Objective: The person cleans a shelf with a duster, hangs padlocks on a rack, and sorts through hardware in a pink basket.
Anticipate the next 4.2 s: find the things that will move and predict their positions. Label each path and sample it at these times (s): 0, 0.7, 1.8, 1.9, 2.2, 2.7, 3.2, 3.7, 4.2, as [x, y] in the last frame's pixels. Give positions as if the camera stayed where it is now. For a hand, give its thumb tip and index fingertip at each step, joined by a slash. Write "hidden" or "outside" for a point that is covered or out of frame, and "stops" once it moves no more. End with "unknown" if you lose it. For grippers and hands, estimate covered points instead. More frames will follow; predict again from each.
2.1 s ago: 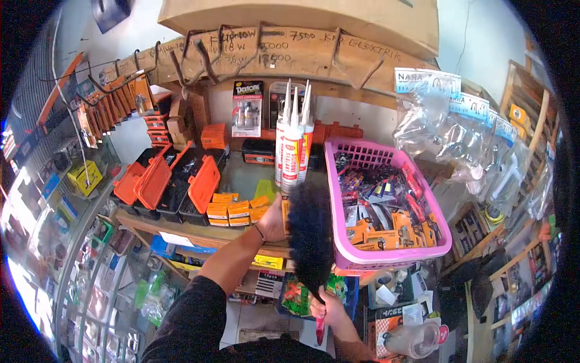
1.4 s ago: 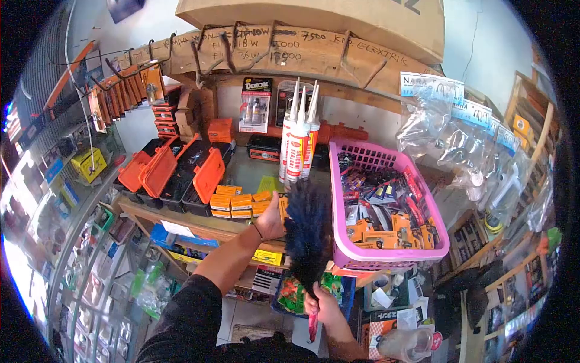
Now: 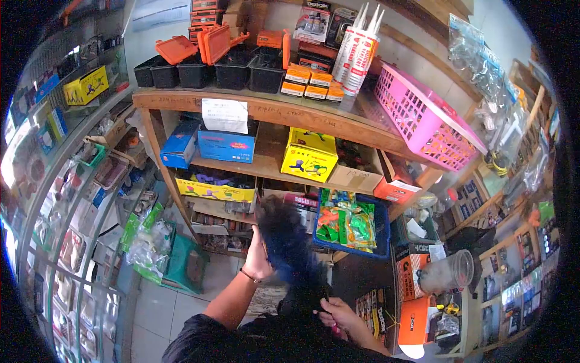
dark feather duster with pink handle: [295, 259] [281, 278] [286, 279] [283, 278] [288, 271] [298, 288] [330, 296] [340, 298] [305, 305]
left hand: [261, 228]/[284, 225] [246, 236]/[270, 229] [255, 235]/[276, 227] [252, 235]/[273, 227] [248, 231]/[268, 222] [273, 246]/[300, 240] [312, 251]/[339, 249] [328, 252]/[350, 248] [317, 255]/[345, 256]
right hand: [319, 302]/[324, 312] [311, 310]/[316, 322] [310, 316]/[312, 328] [309, 316]/[311, 327] [311, 311]/[316, 322] [324, 324]/[333, 335] [353, 333]/[358, 344] [360, 338]/[362, 347] [333, 349]/[333, 356]

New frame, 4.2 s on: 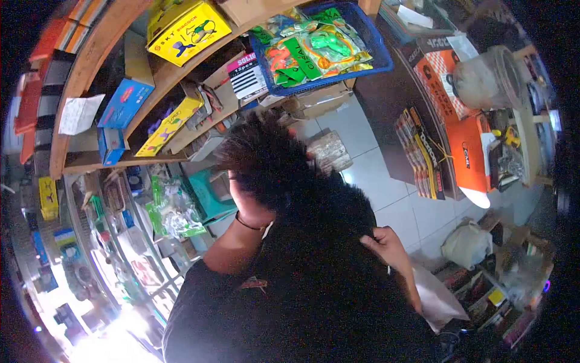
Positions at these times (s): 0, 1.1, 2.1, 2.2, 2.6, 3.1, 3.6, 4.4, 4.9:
dark feather duster with pink handle: [304, 189] [276, 179] [343, 183] [337, 186] [276, 149] [255, 137] [261, 134] [273, 123] [245, 116]
padlock in orange card pack: hidden hidden hidden hidden [181, 190] [149, 170] [154, 164] [153, 154] [154, 146]
left hand: [222, 161]/[275, 125] [184, 148]/[214, 123] [256, 181]/[293, 153] [249, 188]/[284, 154] [158, 183]/[169, 151] [131, 169]/[143, 132] [133, 161]/[148, 122] [126, 156]/[147, 105] [131, 156]/[151, 118]
right hand: [361, 239]/[365, 245] [309, 220]/[308, 226] [378, 232]/[377, 237] [381, 230]/[383, 237] [324, 210]/[336, 222] [301, 194]/[313, 206] [310, 197]/[325, 211] [320, 190]/[336, 204] [294, 166]/[309, 183]

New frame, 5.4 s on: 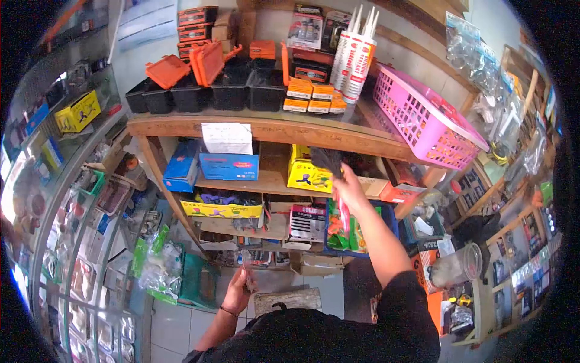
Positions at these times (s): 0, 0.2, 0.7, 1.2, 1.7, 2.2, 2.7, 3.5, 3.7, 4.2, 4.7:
dark feather duster with pink handle: [330, 165] [331, 177] stops
padlock in orange card pack: [248, 275] [239, 281] [278, 220] [404, 79] outside outside outside outside stops
left hand: [242, 271]/[249, 265] [239, 280]/[241, 273] [276, 214]/[278, 211] [400, 66]/[398, 68] [369, 2]/outside outside outside [170, 61]/[184, 46] [159, 154]/[169, 140] [195, 142]/[205, 139] [296, 102]/[298, 109]
right hand: [332, 180]/[337, 168] [322, 160]/[326, 151] [340, 218]/[343, 192] [412, 111]/[420, 60] [406, 38]/outside outside unknown

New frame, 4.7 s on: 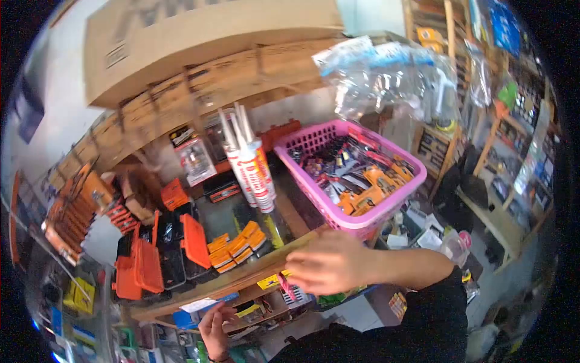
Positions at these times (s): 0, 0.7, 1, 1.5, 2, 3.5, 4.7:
padlock in yellow-orange card pack: hidden hidden hidden [366, 214] [360, 220] [324, 169] [230, 339]
left hand: [222, 311]/[227, 302] [350, 214]/[356, 212] [367, 197]/[366, 188] [354, 213]/[353, 209] [348, 217]/[349, 215] [315, 187]/[321, 178] [216, 343]/[232, 332]
right hand: [300, 278]/[305, 271] [390, 182]/[394, 185] [392, 192]/[395, 188] [400, 205]/[398, 196] [399, 200]/[398, 194] [393, 188]/[393, 188] [298, 279]/[300, 286]

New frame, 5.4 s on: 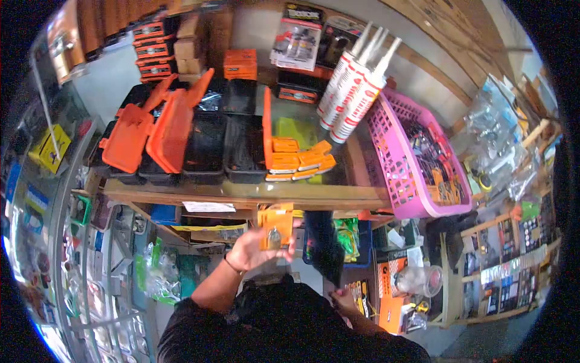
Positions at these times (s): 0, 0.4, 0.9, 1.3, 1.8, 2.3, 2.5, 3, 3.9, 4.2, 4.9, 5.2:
dark feather duster with pink handle: [324, 247] [343, 253] [350, 198] [335, 203] [339, 196] [343, 200] [333, 209] [345, 204] [348, 205] [346, 207] [348, 213] [349, 207]
padlock in yellow-orange card pack: [275, 229] [354, 174] [346, 152] [367, 146] [364, 152] [361, 159] [360, 161] hidden hidden hidden [365, 155] [361, 157]
left hand: [260, 227]/[295, 226] [341, 158]/[368, 166] [340, 147]/[357, 151] [353, 150]/[372, 152] [350, 148]/[368, 150] [352, 148]/[367, 148] [345, 151]/[367, 151] [349, 148]/[370, 148] [351, 153]/[368, 152] [353, 155]/[373, 157] [344, 155]/[371, 156] [341, 155]/[370, 158]
right hand: [335, 296]/[340, 303] [342, 305]/[346, 309] [350, 257]/[346, 264] [354, 253]/[355, 264] [354, 249]/[356, 257] [361, 249]/[364, 261] [361, 252]/[364, 264] [358, 254]/[362, 265] [365, 253]/[369, 265] [362, 255]/[364, 269] [368, 261]/[370, 275] [368, 258]/[369, 272]

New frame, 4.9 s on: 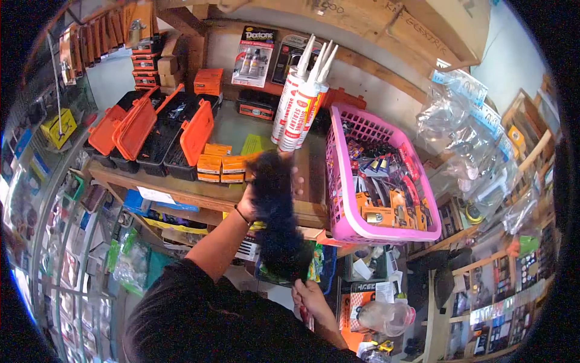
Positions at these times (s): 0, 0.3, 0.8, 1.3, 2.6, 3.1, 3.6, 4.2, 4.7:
dark feather duster with pink handle: [279, 225] [280, 219] [285, 216] [301, 214] [282, 215] [266, 224] [283, 224] [291, 221] [289, 220]
padlock in yellow-orange card pack: [285, 162] [283, 164] [281, 168] [280, 172] hidden hidden [270, 169] [271, 177] hidden
left hand: [262, 160]/[291, 163] [261, 161]/[294, 167] [270, 160]/[296, 167] [276, 156]/[301, 164] [268, 160]/[297, 167] [272, 162]/[299, 170] [273, 163]/[301, 174] [269, 159]/[295, 165] [274, 161]/[300, 166]
right hand: [296, 279]/[297, 295] [293, 275]/[294, 291] [296, 274]/[296, 292] [300, 273]/[301, 292] [294, 272]/[290, 290] [278, 283]/[272, 301] [271, 285]/[261, 301] [292, 281]/[283, 297] [305, 283]/[295, 297]

